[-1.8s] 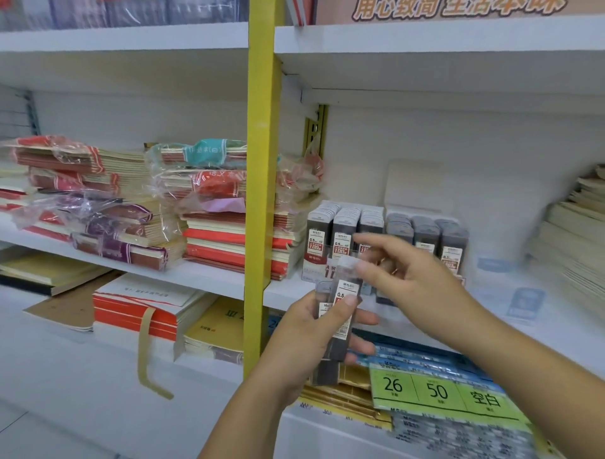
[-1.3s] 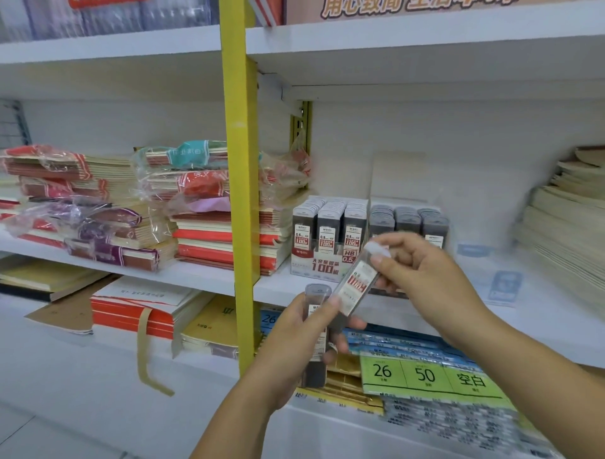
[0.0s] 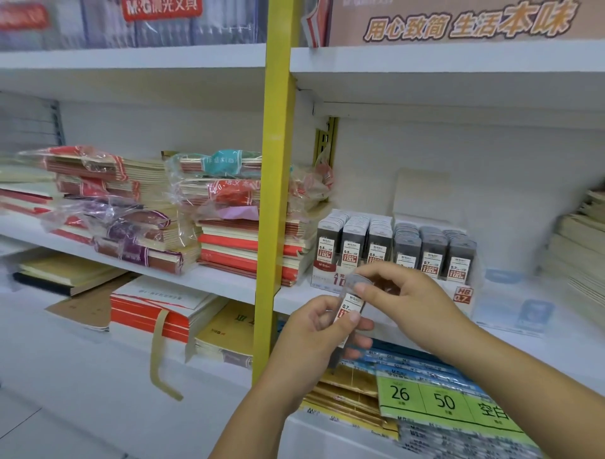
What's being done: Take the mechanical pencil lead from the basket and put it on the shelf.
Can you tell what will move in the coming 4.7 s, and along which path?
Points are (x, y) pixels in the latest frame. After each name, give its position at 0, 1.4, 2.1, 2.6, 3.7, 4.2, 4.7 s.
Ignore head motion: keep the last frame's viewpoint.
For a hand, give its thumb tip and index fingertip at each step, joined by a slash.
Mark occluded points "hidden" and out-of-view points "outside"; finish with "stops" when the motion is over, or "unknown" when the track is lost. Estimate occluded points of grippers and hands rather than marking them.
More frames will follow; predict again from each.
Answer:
dark pencil lead case: (347, 317) (437, 269) stops
dark pencil lead case: hidden hidden hidden hidden outside outside (470, 442)
dark pencil lead case: hidden hidden hidden hidden hidden outside (411, 419)
left hand: (354, 309)/(359, 306) (409, 326)/(395, 276) outside outside outside outside (478, 451)/(444, 400)
right hand: (352, 283)/(344, 277) (435, 246)/(440, 239) outside outside outside outside (444, 397)/(440, 381)

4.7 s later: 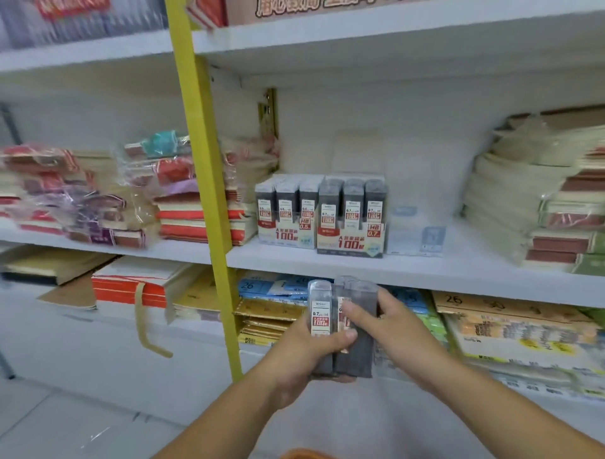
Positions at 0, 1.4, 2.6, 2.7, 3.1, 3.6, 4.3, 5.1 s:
dark pencil lead case: (356, 326) (362, 173) (352, 182) (346, 188) (329, 213) stops
dark pencil lead case: hidden (308, 260) (297, 253) (298, 253) (296, 252) (314, 253) (350, 205) (345, 194)
dark pencil lead case: (321, 322) (277, 264) (267, 260) (268, 260) (265, 259) (278, 259) (290, 241) (306, 234)
left hand: (361, 332)/(351, 307) (317, 270)/(314, 259) (303, 262)/(303, 254) (305, 262)/(303, 254) (302, 262)/(301, 254) (316, 267)/(317, 255) (310, 260)/(313, 252) (328, 249)/(329, 247)
right hand: (341, 301)/(344, 292) (366, 167)/(368, 145) (365, 176)/(368, 163) (356, 180)/(362, 168) (333, 199)/(330, 181) (317, 242)/(314, 216) (358, 191)/(352, 170) (317, 229)/(314, 202)

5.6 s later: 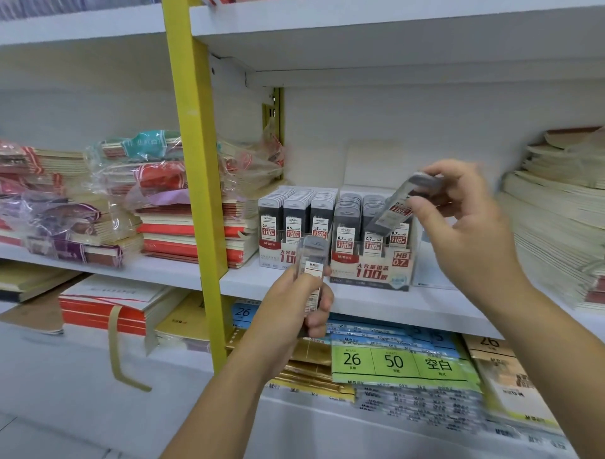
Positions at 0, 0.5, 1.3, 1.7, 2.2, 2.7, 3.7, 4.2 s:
dark pencil lead case: (405, 204) (374, 241) (374, 236) stops
dark pencil lead case: (312, 282) (318, 286) (389, 233) (409, 229) (400, 239) (405, 216) hidden hidden
dark pencil lead case: hidden (303, 281) (324, 283) (320, 278) (327, 279) (365, 273) (403, 239) (401, 238)
left hand: (323, 282)/(333, 277) (327, 276)/(334, 265) (338, 266)/(348, 266) (327, 267)/(337, 265) (333, 268)/(343, 264) (370, 273)/(375, 270) (358, 285)/(340, 236) (336, 451)/(338, 422)
right hand: (408, 200)/(419, 174) (380, 227)/(378, 202) (412, 203)/(420, 187) (419, 209)/(416, 191) (413, 226)/(411, 203) (369, 253)/(366, 232) (413, 226)/(412, 205) (398, 418)/(389, 411)

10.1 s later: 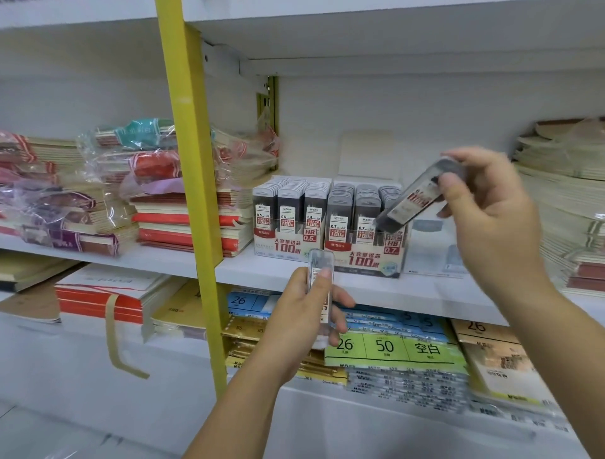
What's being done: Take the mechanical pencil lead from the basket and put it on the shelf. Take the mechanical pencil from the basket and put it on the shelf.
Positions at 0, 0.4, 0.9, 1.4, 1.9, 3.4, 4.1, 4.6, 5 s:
dark pencil lead case: (419, 197) (405, 205) (399, 222) (409, 201) (395, 231) stops
pencil lead case with white cap: (320, 297) (316, 285) (318, 284) (322, 284) (323, 283) (310, 165) (313, 218) stops
left hand: (329, 267)/(337, 277) (323, 268)/(333, 263) (329, 283)/(338, 276) (329, 280)/(337, 268) (330, 278)/(335, 268) (269, 240)/(254, 205) (271, 259)/(265, 226) outside outside
right hand: (443, 174)/(442, 156) (414, 181)/(405, 161) (413, 201)/(409, 182) (425, 180)/(423, 158) (405, 211)/(398, 193) (313, 157)/(316, 127) (316, 179)/(310, 172) outside outside

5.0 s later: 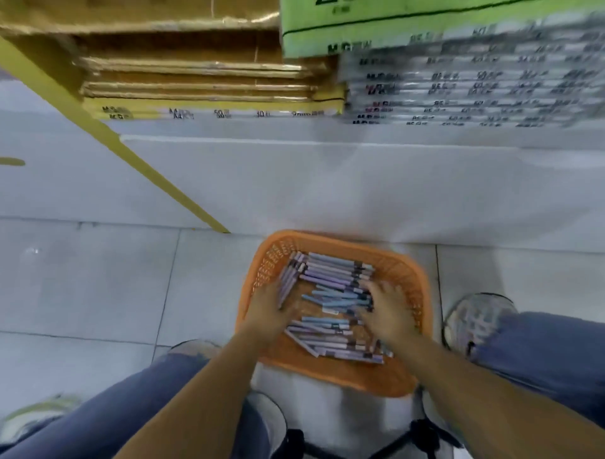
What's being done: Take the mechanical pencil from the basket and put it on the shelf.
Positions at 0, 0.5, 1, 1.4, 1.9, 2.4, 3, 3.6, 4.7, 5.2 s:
bunch of purple and gray mechanical pencils: (289, 277) (292, 280) (286, 269) (323, 232) (333, 232) (344, 172) hidden hidden hidden hidden
blue mechanical pencil: hidden hidden (346, 274) (354, 275) (380, 271) (477, 194) hidden hidden hidden hidden
left hand: (298, 305)/(282, 282) (297, 294)/(284, 269) (290, 279)/(289, 277) (342, 253)/(335, 240) (356, 272)/(343, 258) (408, 245)/(398, 170) unknown
right hand: (352, 303)/(360, 279) (347, 300)/(354, 280) (365, 289)/(369, 299) (374, 297)/(381, 301) (381, 292)/(380, 273) (459, 209)/(465, 183) unknown

